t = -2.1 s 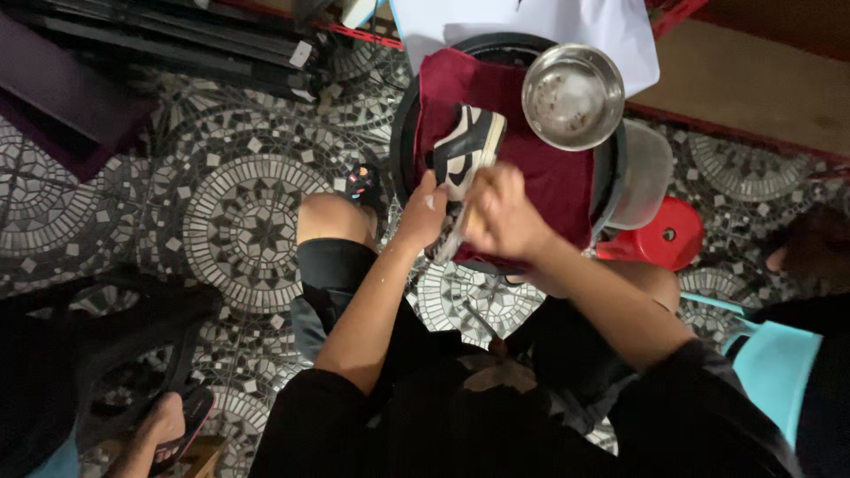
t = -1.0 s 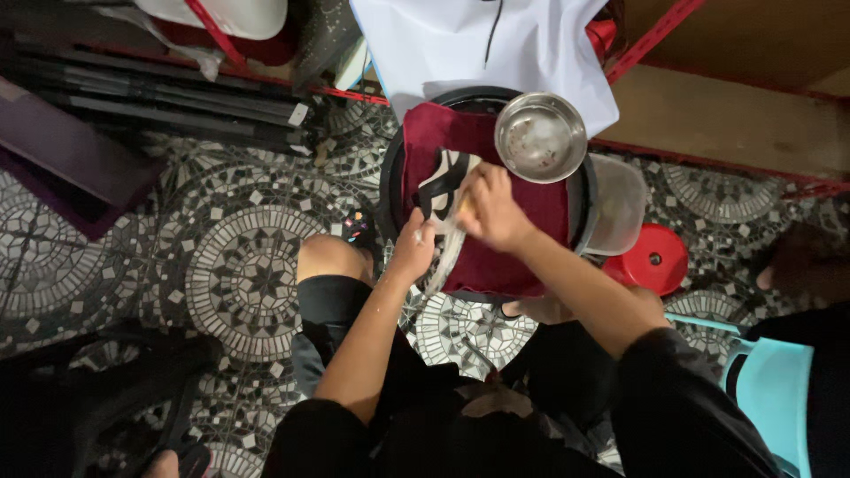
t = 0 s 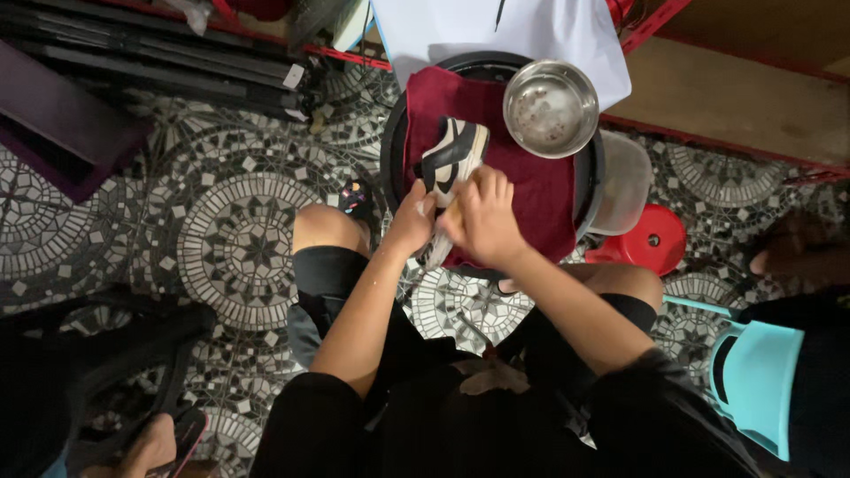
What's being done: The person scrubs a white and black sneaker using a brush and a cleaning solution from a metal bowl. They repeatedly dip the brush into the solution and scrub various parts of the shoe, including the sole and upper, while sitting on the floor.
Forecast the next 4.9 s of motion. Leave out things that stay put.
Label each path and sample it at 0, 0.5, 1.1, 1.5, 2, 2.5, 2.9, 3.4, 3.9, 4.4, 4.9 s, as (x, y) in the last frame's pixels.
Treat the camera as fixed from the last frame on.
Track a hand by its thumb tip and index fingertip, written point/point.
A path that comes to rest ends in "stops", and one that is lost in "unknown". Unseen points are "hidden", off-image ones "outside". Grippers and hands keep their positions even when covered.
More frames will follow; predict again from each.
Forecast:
wooden scrub brush: (454, 212) (439, 251) (441, 256) (461, 214) (438, 257) (464, 190) (440, 238) (446, 223) (438, 262) (456, 209) (432, 270)
left hand: (441, 197)/(431, 180) (442, 193)/(432, 181) (438, 202)/(431, 186) (440, 193)/(428, 179) (444, 201)/(433, 180) (437, 191)/(430, 182) (425, 192)/(428, 173) (439, 192)/(431, 178) (438, 190)/(437, 186) (441, 190)/(433, 178) (434, 190)/(434, 178)
right hand: (440, 220)/(461, 186) (443, 251)/(446, 220) (431, 280)/(440, 236) (454, 213)/(472, 186) (425, 274)/(436, 232) (451, 203)/(470, 168) (441, 242)/(449, 207) (446, 226)/(455, 190) (436, 261)/(435, 230) (442, 219)/(466, 186) (422, 291)/(426, 246)

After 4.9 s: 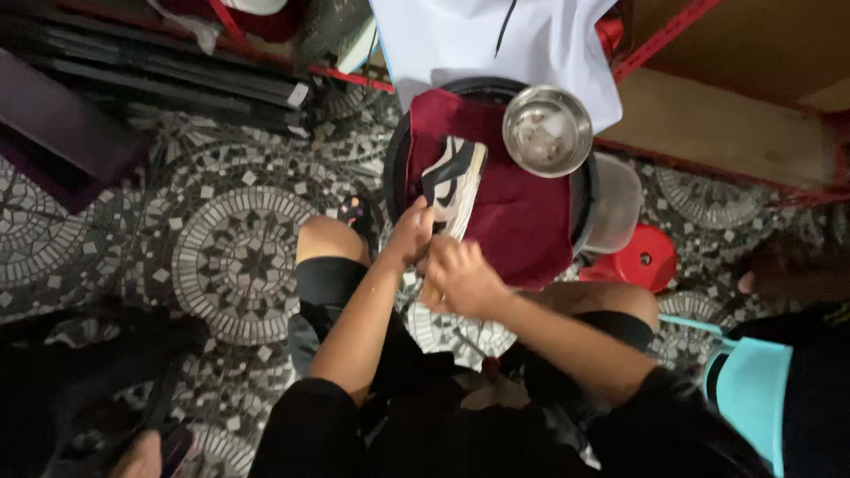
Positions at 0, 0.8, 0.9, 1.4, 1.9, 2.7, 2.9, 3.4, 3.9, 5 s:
wooden scrub brush: (433, 284) (460, 216) (438, 252) (442, 251) (429, 269) (462, 225) (455, 222) (474, 180) (462, 216) (596, 218)
right hand: (424, 305)/(428, 261) (446, 237)/(455, 201) (437, 264)/(440, 222) (432, 260)/(448, 224) (429, 267)/(433, 237) (449, 231)/(460, 203) (440, 238)/(451, 205) (460, 189)/(474, 162) (447, 237)/(457, 201) (647, 197)/(587, 204)

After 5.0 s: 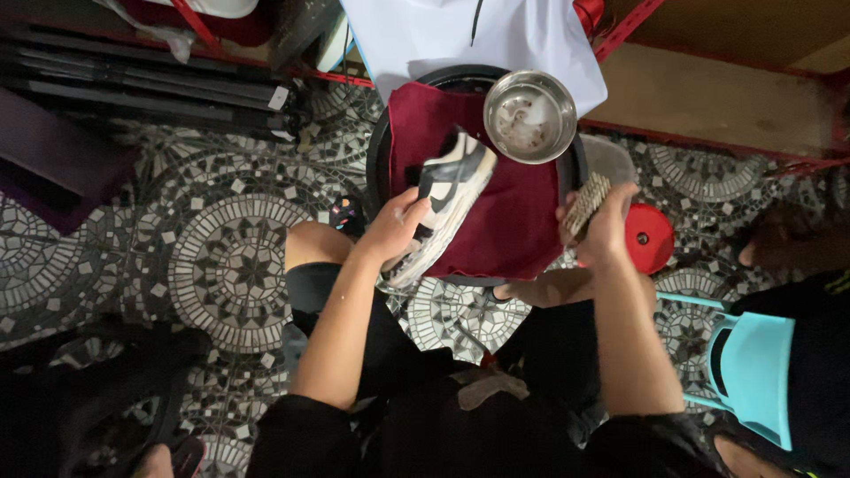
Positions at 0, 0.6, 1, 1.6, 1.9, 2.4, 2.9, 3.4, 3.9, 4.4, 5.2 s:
wooden scrub brush: (586, 206) (537, 107) (540, 101) (534, 113) (546, 99) (578, 111) (485, 205) (434, 239) (461, 216) (482, 204) (431, 245)
left hand: (431, 203)/(434, 194) (436, 204)/(449, 205) (435, 204)/(428, 200) (463, 260)/(426, 202) (460, 257)/(429, 210) (460, 256)/(428, 215) (448, 245)/(429, 220) (433, 254)/(424, 221) (437, 246)/(396, 204) (434, 245)/(395, 205) (425, 245)/(394, 208)
right hand: (636, 181)/(576, 192) (531, 122)/(548, 111) (530, 114)/(553, 110) (525, 129)/(547, 115) (532, 115)/(553, 108) (565, 125)/(587, 117) (488, 220)/(500, 193) (448, 249)/(437, 232) (484, 226)/(465, 206) (496, 215)/(481, 195) (456, 252)/(429, 237)

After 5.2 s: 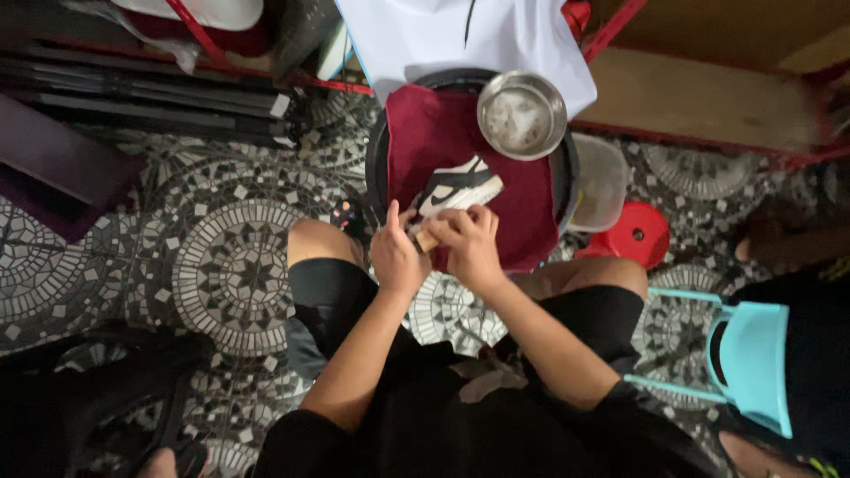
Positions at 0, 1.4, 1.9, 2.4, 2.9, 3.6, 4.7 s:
wooden scrub brush: (430, 236) (427, 228) (456, 202) (427, 231) (478, 187) (453, 207) (481, 187)
left hand: (425, 236)/(394, 199) (427, 246)/(383, 199) (431, 244)/(377, 201) (428, 244)/(383, 202) (431, 243)/(395, 201) (434, 243)/(413, 219) (432, 244)/(414, 221)
right hand: (455, 243)/(428, 229) (427, 244)/(434, 223) (469, 215)/(458, 193) (445, 244)/(432, 231) (487, 214)/(487, 196) (465, 226)/(454, 214) (485, 207)/(486, 196)

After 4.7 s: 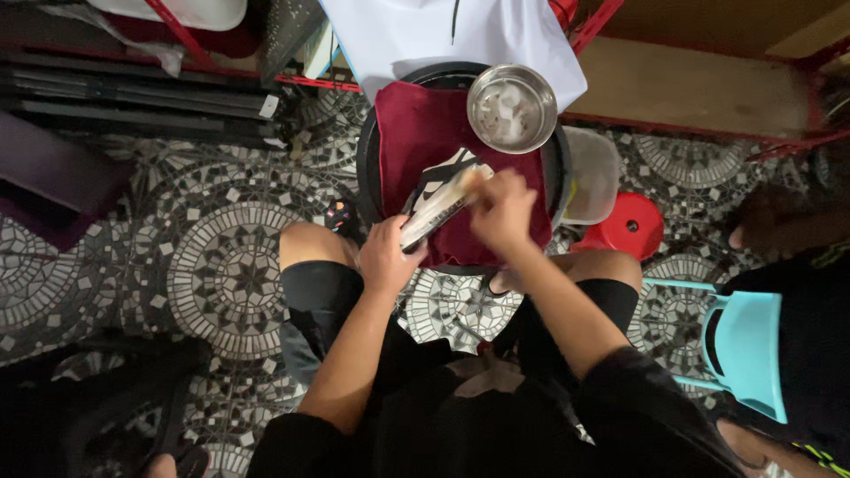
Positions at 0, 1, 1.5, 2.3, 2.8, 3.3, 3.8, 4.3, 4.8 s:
wooden scrub brush: (473, 182) (488, 170) (453, 205) (466, 190) (448, 204) (466, 178) (440, 206) (479, 170) (420, 233)
left hand: (425, 241)/(406, 219) (425, 241)/(409, 218) (426, 242)/(409, 218) (426, 242)/(412, 218) (429, 244)/(412, 216) (426, 244)/(409, 220) (429, 243)/(412, 222) (428, 242)/(403, 212) (421, 243)/(384, 214)
right hand: (477, 203)/(478, 191) (485, 187)/(493, 168) (448, 220)/(455, 220) (462, 202)/(472, 206) (444, 218)/(451, 214) (463, 194)/(469, 190) (439, 215)/(448, 225) (474, 186)/(487, 177) (420, 248)/(434, 253)

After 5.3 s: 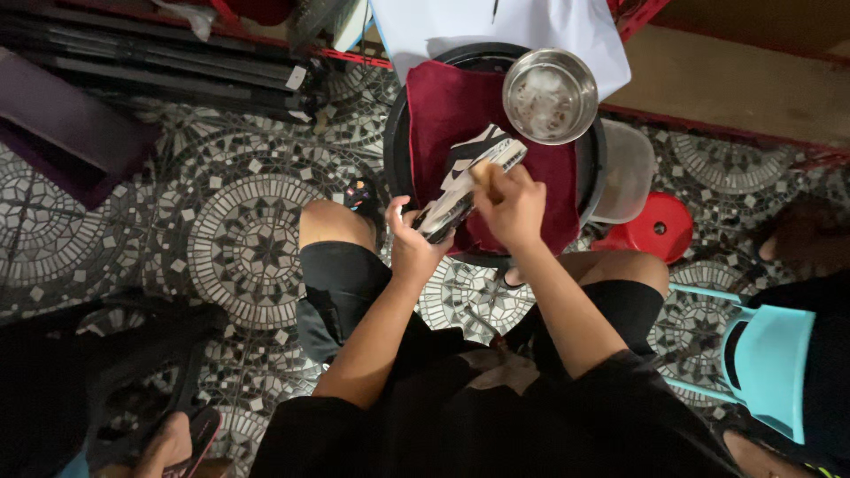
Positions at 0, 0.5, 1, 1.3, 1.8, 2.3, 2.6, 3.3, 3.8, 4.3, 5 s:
white and black sneaker: (462, 185) (472, 180) (488, 174) (474, 190) (496, 151) (461, 189) (452, 197) (463, 202) (475, 226) stops
wooden scrub brush: (485, 177) (481, 184) (567, 205) (568, 217) (573, 213) (562, 162) (545, 90) (595, 75) (521, 217) (531, 206) (515, 226)
left hand: (453, 230)/(395, 196) (455, 233)/(439, 202) (503, 206)/(473, 168) (519, 146)/(490, 125) (549, 100)/(498, 113) (426, 166)/(434, 160) (417, 188)/(416, 177) (424, 202)/(444, 187) (460, 229)/(470, 212) (465, 241)/(477, 225) (459, 235)/(472, 219)
right hand: (476, 193)/(488, 181) (478, 200)/(488, 182) (567, 199)/(576, 188) (572, 211)/(577, 202) (582, 208)/(583, 199) (553, 169)/(579, 148) (532, 104)/(553, 85) (592, 85)/(604, 75) (526, 232)/(532, 204) (541, 211)/(536, 212) (522, 225)/(514, 214)

